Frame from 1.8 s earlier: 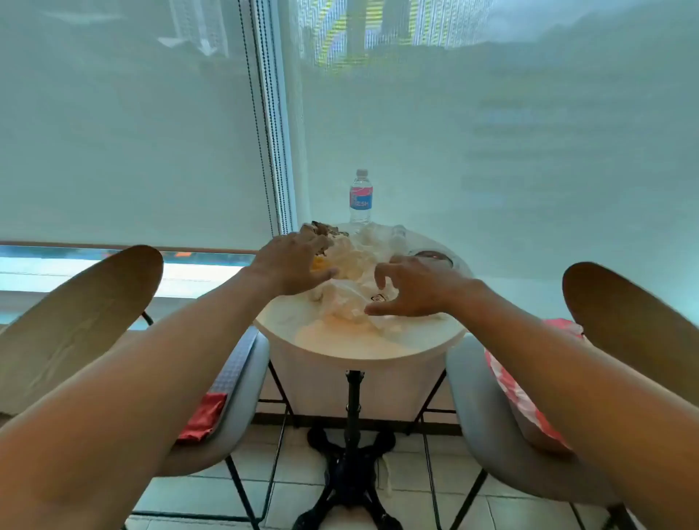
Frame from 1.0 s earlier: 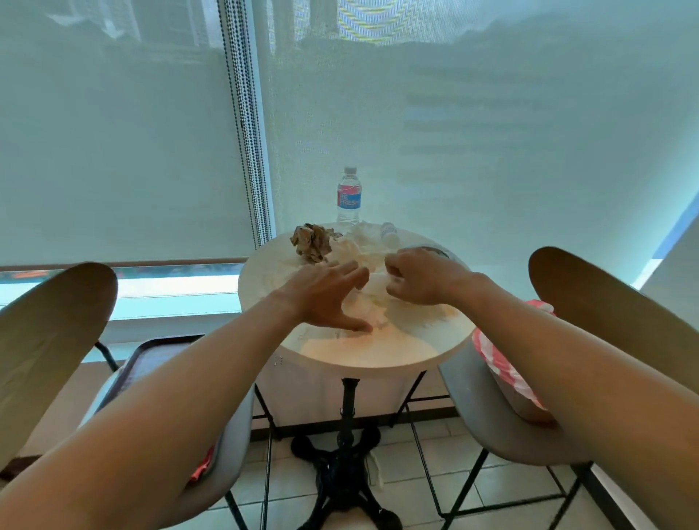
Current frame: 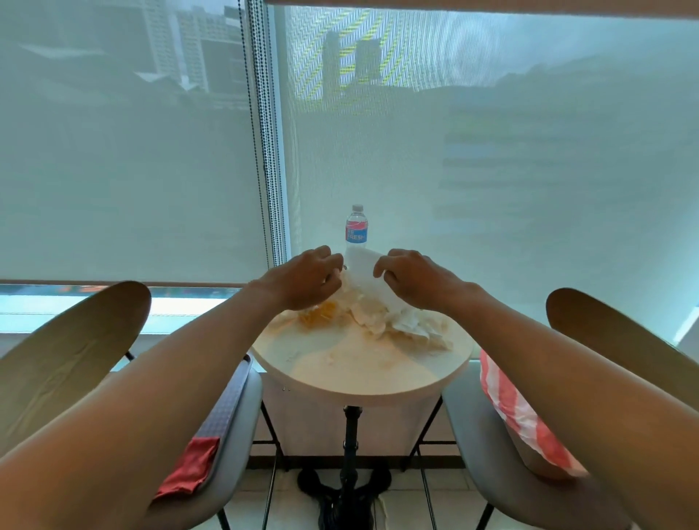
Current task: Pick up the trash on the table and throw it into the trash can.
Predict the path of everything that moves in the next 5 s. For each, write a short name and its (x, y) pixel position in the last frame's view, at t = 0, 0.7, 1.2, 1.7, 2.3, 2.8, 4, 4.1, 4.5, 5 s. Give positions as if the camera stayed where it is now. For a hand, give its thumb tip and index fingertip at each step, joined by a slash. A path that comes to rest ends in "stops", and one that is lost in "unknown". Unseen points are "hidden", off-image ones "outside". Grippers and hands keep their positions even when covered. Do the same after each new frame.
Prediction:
translucent plastic wrapper: (367, 269) (378, 260) (388, 244) (433, 243) (600, 286) (618, 344) (554, 411) stops
small crumpled tissue: (340, 278) (341, 279) (349, 277) (382, 282) (557, 304) (605, 331) hidden hidden hidden hidden
left hand: (338, 272)/(336, 274) (315, 276)/(343, 272) (334, 267)/(351, 264) (391, 293)/(387, 274) (567, 303)/(551, 302) (616, 336)/(607, 330) (565, 368)/(583, 361) (567, 359)/(579, 351) (561, 324)/(559, 308) (492, 299)/(484, 279)
right hand: (388, 268)/(377, 274) (398, 281)/(386, 270) (407, 273)/(393, 253) (454, 275)/(441, 252) (638, 320)/(620, 295) (647, 372)/(628, 352) (576, 388)/(580, 372) (576, 379)/(581, 364) (594, 344)/(598, 320) (544, 314)/(542, 282)

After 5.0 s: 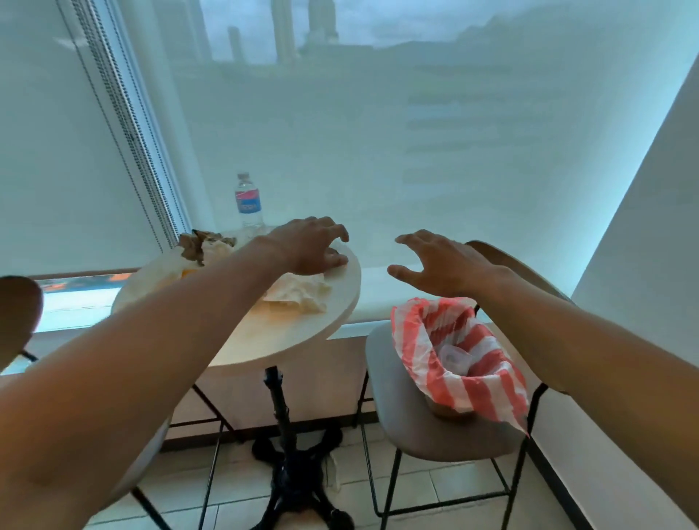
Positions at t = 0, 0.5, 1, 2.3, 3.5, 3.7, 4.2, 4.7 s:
orange scrap bunched with tissue: (198, 288) (198, 288) (198, 288) (198, 288) (219, 301) (218, 303) (224, 262) (330, 250)
thin white tissue: (147, 291) (147, 291) hidden (170, 281) (165, 280) (170, 279) (189, 260) (277, 242)
left hand: (346, 257)/(346, 238) (223, 262)/(226, 240) (195, 270)/(207, 240) (165, 291)/(181, 273) (168, 290)/(164, 276) (162, 288)/(172, 275) (179, 265)/(167, 265) (278, 242)/(268, 242)
right hand: (389, 266)/(398, 235) (276, 272)/(289, 240) (235, 282)/(247, 248) (236, 254)/(230, 251) (200, 317)/(187, 300) (201, 318)/(188, 299) (205, 264)/(201, 266) (320, 255)/(313, 250)

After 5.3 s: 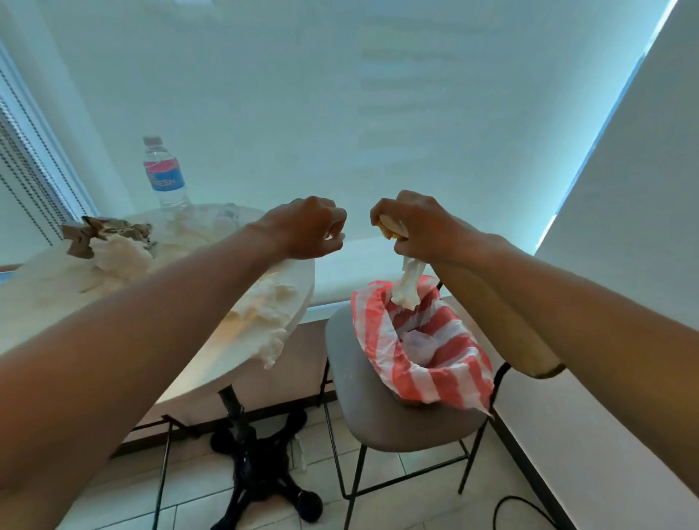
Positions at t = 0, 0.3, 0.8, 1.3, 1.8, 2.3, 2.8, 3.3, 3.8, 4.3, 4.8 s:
orange scrap bunched with tissue: (393, 229) (414, 271) (430, 312) (421, 360) stops
thin white tissue: (330, 234) (383, 263) (422, 290) (404, 331) (404, 331) hidden hidden hidden hidden hidden hidden
white paper napkin: (262, 301) (262, 301) (262, 301) (262, 301) (262, 301) (262, 301) (262, 301) (228, 300) (228, 293) (223, 294) (242, 282)
left hand: (340, 237)/(329, 237) (396, 260)/(387, 260) (426, 281)/(422, 277) (428, 272)/(428, 266) (414, 235)/(411, 222) (338, 223)/(332, 202) (216, 242)/(214, 217) (141, 272)/(148, 246) (153, 290)/(157, 254) (161, 310)/(164, 260) (182, 317)/(190, 251)
right hand: (404, 243)/(377, 224) (411, 269)/(405, 264) (425, 306)/(432, 294) (426, 299)/(434, 286) (432, 252)/(444, 232) (379, 231)/(386, 201) (265, 263)/(278, 227) (193, 321)/(212, 295) (213, 306)/(215, 279) (207, 298)/(203, 299) (214, 275)/(227, 265)

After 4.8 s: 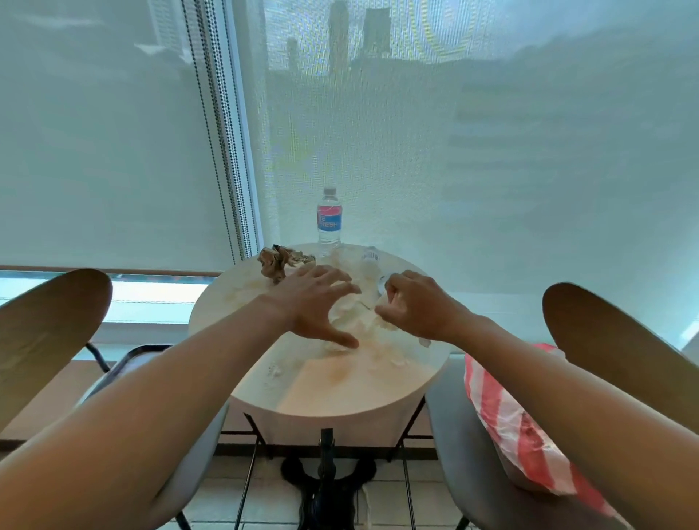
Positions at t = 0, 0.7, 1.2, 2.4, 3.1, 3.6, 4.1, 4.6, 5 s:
white paper napkin: (391, 320) (386, 325) (391, 313) (387, 304) (392, 297) (502, 296) (585, 375) (558, 406) (548, 418)
crumpled white tissue: (347, 313) (337, 310) (342, 306) (340, 287) (354, 279) (448, 271) (549, 326) (546, 383) (530, 390)
left hand: (359, 343)/(360, 286) (336, 325)/(349, 289) (339, 317)/(346, 278) (348, 298)/(347, 279) (361, 283)/(354, 273) (442, 275)/(470, 267) (584, 326)/(569, 328) (562, 376)/(574, 366) (568, 353)/(566, 344)
right hand: (381, 311)/(395, 304) (377, 336)/(370, 333) (383, 323)/(375, 317) (388, 306)/(379, 307) (381, 276)/(393, 303) (508, 288)/(512, 283) (593, 361)/(587, 364) (578, 403)/(568, 387) (571, 384)/(568, 374)

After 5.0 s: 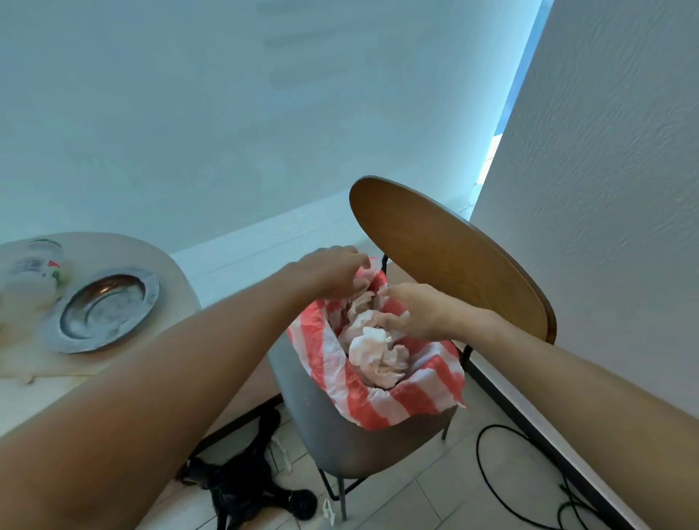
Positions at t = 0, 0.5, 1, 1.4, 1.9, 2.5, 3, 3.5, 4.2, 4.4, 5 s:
left hand: (368, 280)/(368, 265) (308, 238)/(301, 213) (86, 283)/(82, 243) outside outside outside outside outside outside outside outside
right hand: (375, 319)/(374, 301) (345, 264)/(348, 224) (157, 298)/(171, 232) outside outside outside outside outside outside outside outside

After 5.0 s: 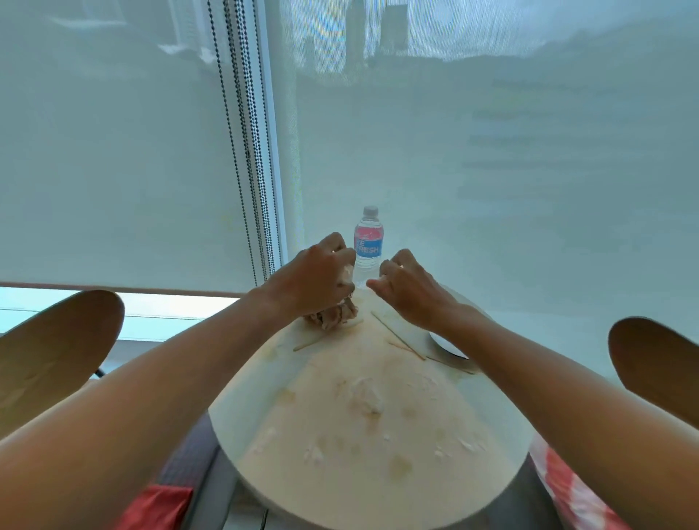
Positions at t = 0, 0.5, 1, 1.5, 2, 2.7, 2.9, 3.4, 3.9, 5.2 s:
crumpled white tissue ball: (346, 274) (374, 293) (514, 329) (643, 383) (649, 420) (604, 454) (604, 454) (604, 454) (604, 454) hidden
crumpled off-white tissue: (382, 286) (408, 310) (556, 343) (686, 423) (665, 453) (630, 465) (630, 465) (630, 465) (630, 465) hidden
left hand: (345, 282)/(342, 271) (380, 294)/(365, 287) (524, 324)/(503, 321) (652, 399)/(639, 376) (658, 421)/(647, 403) (635, 403)/(633, 391) (646, 388)/(639, 372) (588, 325)/(575, 308) (411, 304)/(407, 285) (344, 320)/(347, 292)
right hand: (376, 290)/(383, 286) (400, 302)/(411, 302) (561, 343)/(571, 345) (691, 434)/(688, 421) (679, 457)/(665, 444) (660, 433)/(654, 423) (672, 415)/(666, 400) (618, 347)/(609, 326) (455, 317)/(457, 299) (397, 337)/(387, 322)

